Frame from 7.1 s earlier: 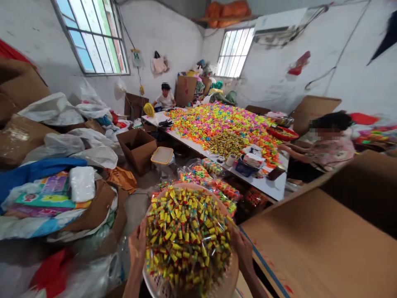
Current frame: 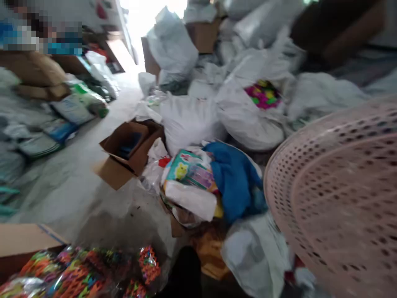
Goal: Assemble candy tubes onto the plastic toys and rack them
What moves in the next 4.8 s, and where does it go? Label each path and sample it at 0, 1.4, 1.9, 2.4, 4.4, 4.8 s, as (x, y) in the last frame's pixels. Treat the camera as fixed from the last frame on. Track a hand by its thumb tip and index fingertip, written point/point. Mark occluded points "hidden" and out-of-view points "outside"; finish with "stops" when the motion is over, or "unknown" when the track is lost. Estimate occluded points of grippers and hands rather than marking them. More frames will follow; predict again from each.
pink perforated plastic basket: hidden hidden (7, 108) outside outside outside

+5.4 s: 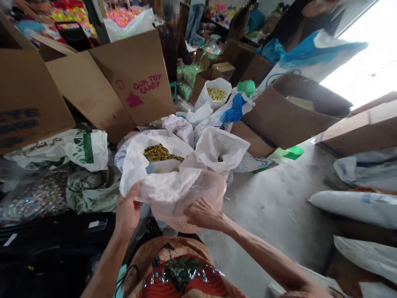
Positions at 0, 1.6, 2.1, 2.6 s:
pink perforated plastic basket: (189, 203) (236, 201) (209, 210) (228, 208)
white woven sack with blue print: (158, 163) (166, 167) (161, 172) (157, 167)
left hand: (136, 184)/(133, 181) (124, 182)/(125, 179) (125, 211)/(116, 213) (151, 170)/(152, 170)
right hand: (189, 221)/(189, 217) (234, 206)/(230, 202) (213, 221)/(216, 220) (237, 249)/(239, 244)

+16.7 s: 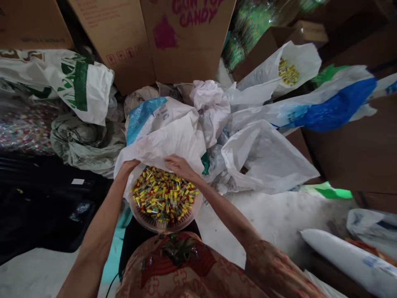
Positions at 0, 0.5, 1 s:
right hand: (165, 168)/(161, 165) (160, 164)/(159, 164) (166, 188)/(164, 179)

